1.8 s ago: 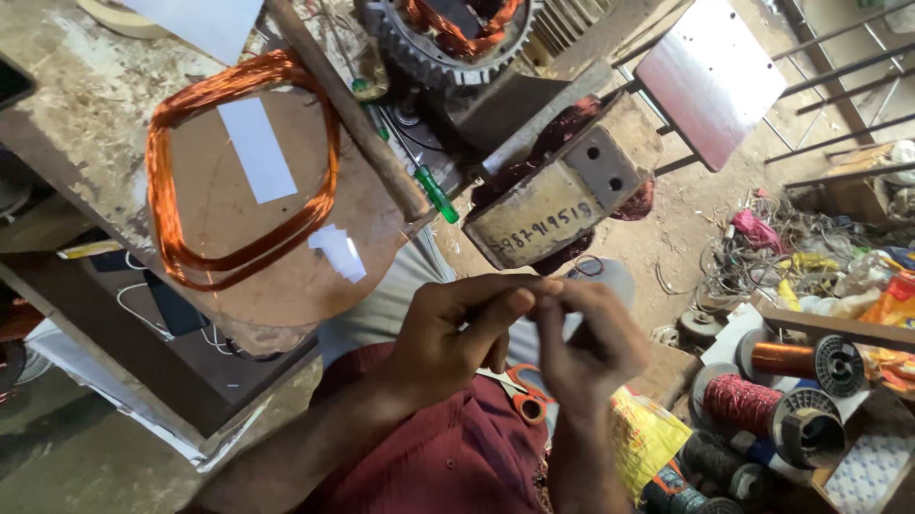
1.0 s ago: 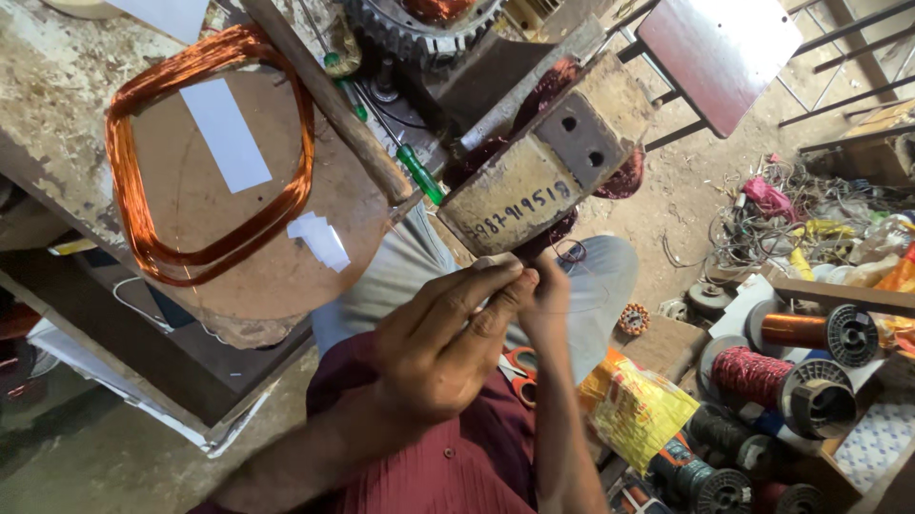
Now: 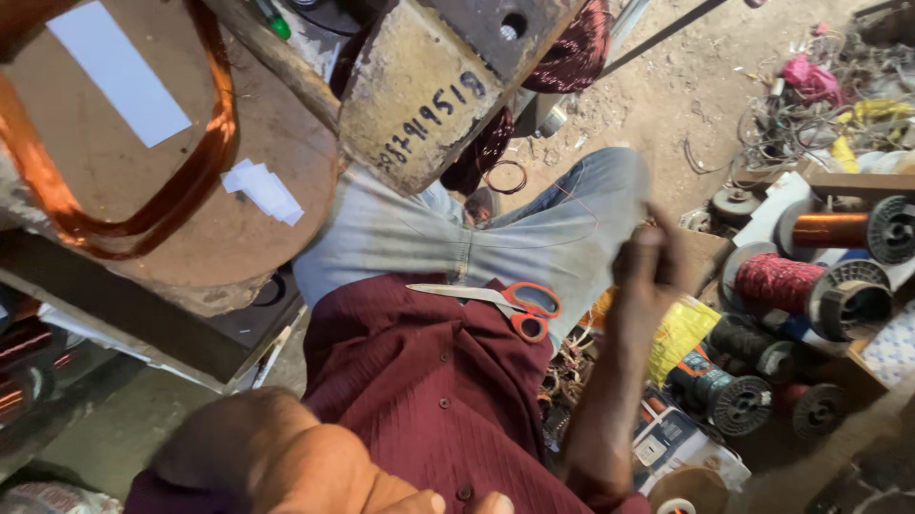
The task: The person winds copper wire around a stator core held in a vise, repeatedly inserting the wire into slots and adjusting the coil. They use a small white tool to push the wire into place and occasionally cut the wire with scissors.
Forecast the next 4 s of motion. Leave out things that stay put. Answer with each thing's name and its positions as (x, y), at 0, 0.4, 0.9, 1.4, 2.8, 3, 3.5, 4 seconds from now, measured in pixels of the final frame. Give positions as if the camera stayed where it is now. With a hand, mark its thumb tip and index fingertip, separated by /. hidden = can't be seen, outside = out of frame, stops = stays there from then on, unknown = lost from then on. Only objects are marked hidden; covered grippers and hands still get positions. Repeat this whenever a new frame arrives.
copper wire coil: (107, 114) (107, 114) (107, 114) (107, 114) (107, 114) (107, 114) (107, 114) (111, 91)
green-handled screwdriver: (475, 111) (583, 139) (611, 123) (645, 80) (618, 84) (575, 92) (674, 248) (374, 120)
left hand: outside/(481, 496) (306, 281)/(91, 15) (442, 202)/(429, 28) (435, 207)/(421, 82) (380, 213)/(354, 78) (394, 215)/(368, 61) (149, 52)/(124, 38) (247, 146)/(199, 118)
right hand: (639, 233)/(638, 211) (582, 184)/(596, 149) (590, 178)/(593, 141) (560, 138)/(554, 89) (538, 197)/(518, 154) (517, 176)/(515, 134) (692, 227)/(670, 214) (424, 141)/(434, 108)

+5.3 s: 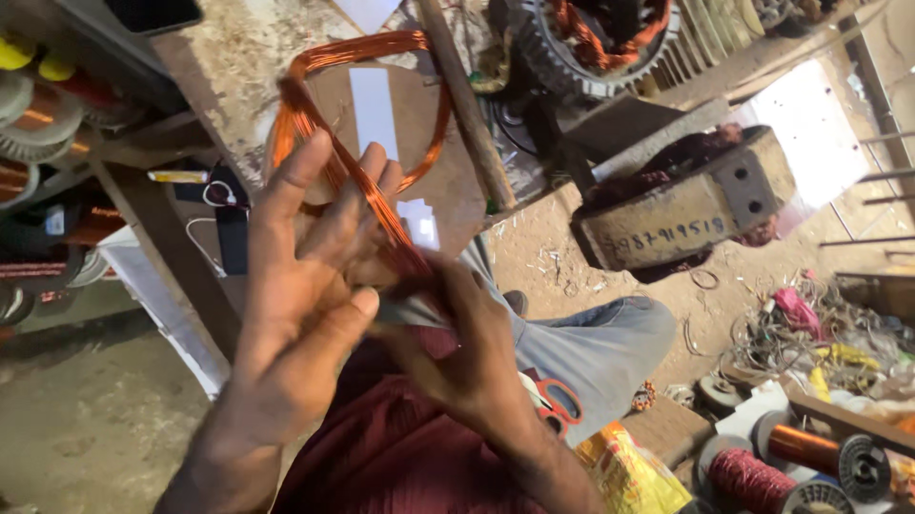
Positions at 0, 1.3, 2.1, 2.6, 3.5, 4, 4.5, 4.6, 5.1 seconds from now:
copper wire coil: (365, 193) (597, 422) (607, 385) (586, 390) (618, 375) (616, 384) (572, 368) (570, 361) (615, 349)
left hand: (367, 280)/(300, 145) outside/(654, 467) (611, 404)/(632, 409) (518, 325)/(519, 379) (557, 320)/(556, 294) (569, 331)/(577, 277) (477, 318)/(477, 352) (478, 305)/(473, 340) (561, 316)/(556, 342)
right hand: (386, 333)/(416, 256) outside (606, 401)/(667, 362) (678, 391)/(732, 362) (748, 435)/(736, 433) (752, 455)/(745, 452) (706, 389)/(707, 382) (698, 379)/(701, 370) (538, 352)/(551, 335)

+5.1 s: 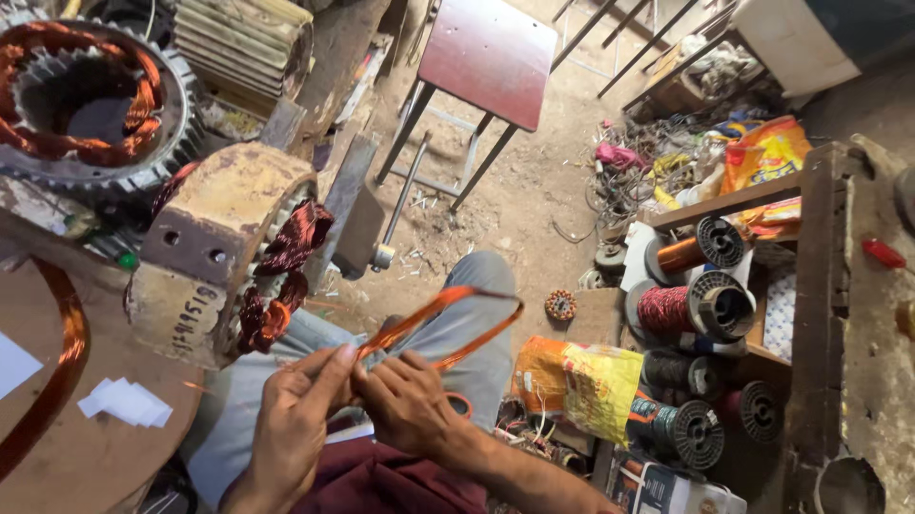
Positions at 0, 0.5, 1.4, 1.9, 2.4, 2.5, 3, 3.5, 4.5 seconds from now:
copper wire coil: (429, 336) (365, 373) (343, 361) (401, 342) (386, 359) (364, 294) (424, 297) (408, 274) (407, 266)
left hand: (342, 358)/(357, 382) (269, 381)/(286, 417) (264, 377)/(274, 396) (295, 387)/(317, 388) (225, 412)/(225, 369) (134, 375)/(149, 324) (205, 278)/(200, 268) (187, 255)/(195, 244) (195, 253)/(188, 227)
right hand: (365, 395)/(362, 373) (415, 404)/(414, 370) (427, 338)/(429, 304) (315, 415)/(296, 357) (334, 394)/(354, 341) (344, 347)/(361, 293) (304, 297)/(338, 235) (306, 302)/(295, 281) (355, 323)/(328, 303)

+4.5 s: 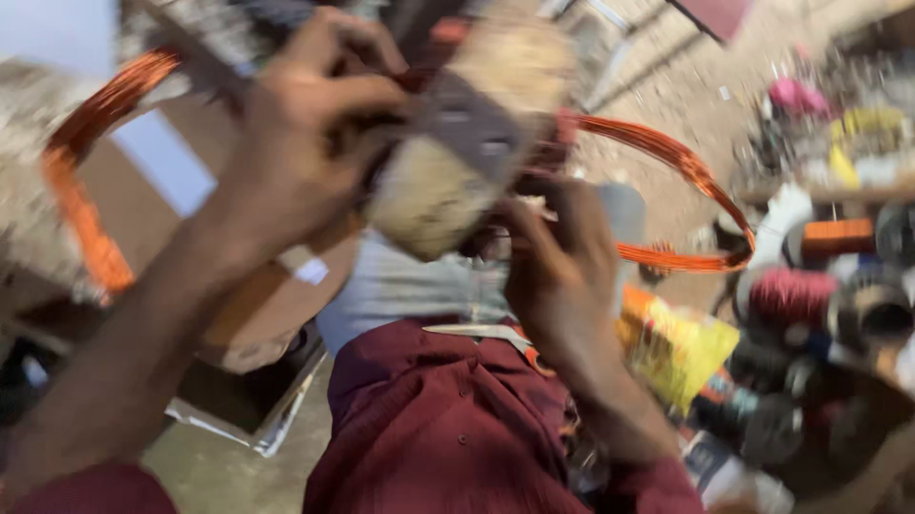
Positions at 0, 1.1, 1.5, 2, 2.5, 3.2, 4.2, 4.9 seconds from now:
copper wire coil: (600, 193) (600, 185) (600, 185) (600, 185) (600, 185) (604, 184) (580, 185) (590, 181)
small white insulation paper piece: hidden (401, 269) (459, 314) (459, 343) (467, 336) hidden hidden hidden
left hand: (399, 128)/(403, 97) (409, 280)/(383, 235) (474, 320)/(480, 289) (469, 329)/(470, 315) (406, 304)/(423, 303) (406, 128)/(394, 52) (403, 109)/(383, 88) (408, 126)/(378, 102)
right hand: (521, 240)/(506, 214) (421, 283)/(418, 267) (466, 335)/(470, 317) (471, 358)/(475, 339) (492, 340)/(495, 324) (505, 216)/(516, 198) (485, 211)/(497, 188) (495, 208)/(504, 193)

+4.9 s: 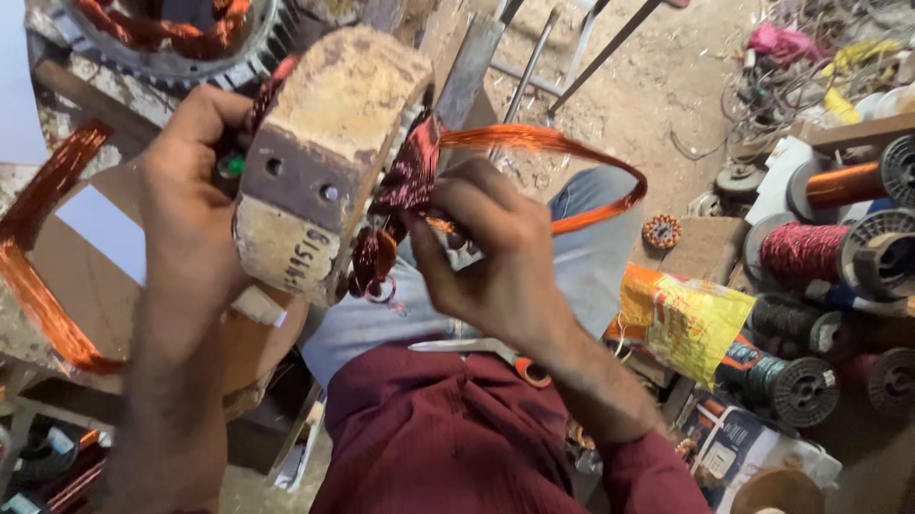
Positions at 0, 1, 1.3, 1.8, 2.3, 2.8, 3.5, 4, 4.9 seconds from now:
copper wire coil: (515, 181) (515, 186) (493, 191) (471, 208) (468, 212) (470, 220) (455, 218) (474, 189) (474, 189)
left hand: (310, 160)/(275, 142) (318, 151)/(305, 114) (319, 169)/(305, 107) (304, 182)/(290, 138) (312, 180)/(278, 142) (290, 146)/(269, 134) (297, 124)/(266, 118) (187, 203)/(158, 191) (360, 325)/(333, 283)
right hand: (419, 226)/(423, 210) (464, 250)/(422, 215) (451, 146)/(472, 84) (429, 189)/(447, 163) (440, 195)/(423, 179) (441, 196)/(417, 173) (425, 190)/(424, 170) (386, 335)/(391, 301) (397, 302)/(396, 284)

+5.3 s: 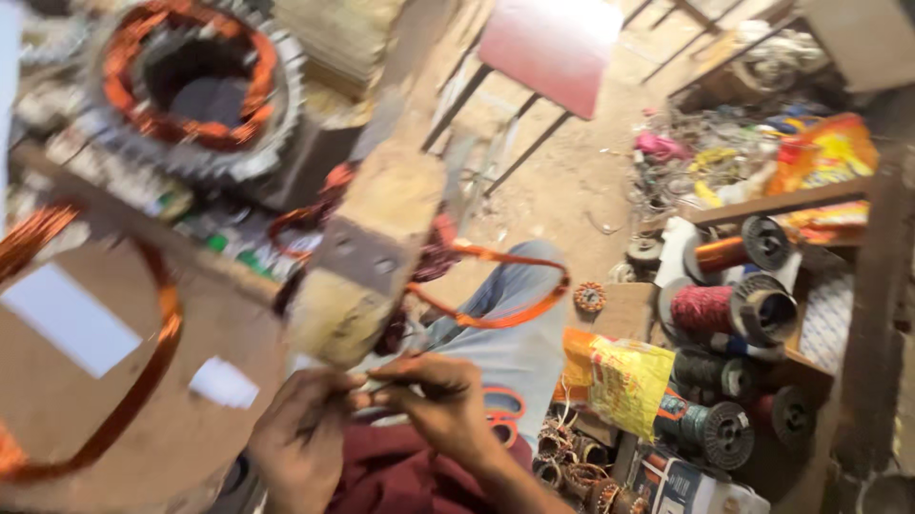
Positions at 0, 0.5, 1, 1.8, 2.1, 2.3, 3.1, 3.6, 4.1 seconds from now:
copper wire coil: (457, 274) (457, 274) (457, 274) (434, 287) (436, 287) (443, 286) (450, 279) (427, 275) (426, 284)
small white insulation paper piece: (369, 385) (365, 389) (427, 292) hidden hidden hidden hidden hidden hidden
left hand: (340, 395)/(346, 382) (345, 393)/(348, 378) (268, 261)/(250, 249) (329, 219)/(313, 200) (326, 220)/(308, 205) (330, 223)/(308, 207) (322, 231)/(297, 219) (314, 227)/(306, 208) (301, 222)/(293, 210)
right hand: (384, 394)/(380, 373) (386, 397)/(381, 377) (446, 310)/(451, 291) (434, 276)/(436, 256) (432, 273)/(434, 250) (420, 277)/(436, 262) (424, 274)/(439, 266) (426, 270)/(431, 253) (427, 263)/(438, 244)

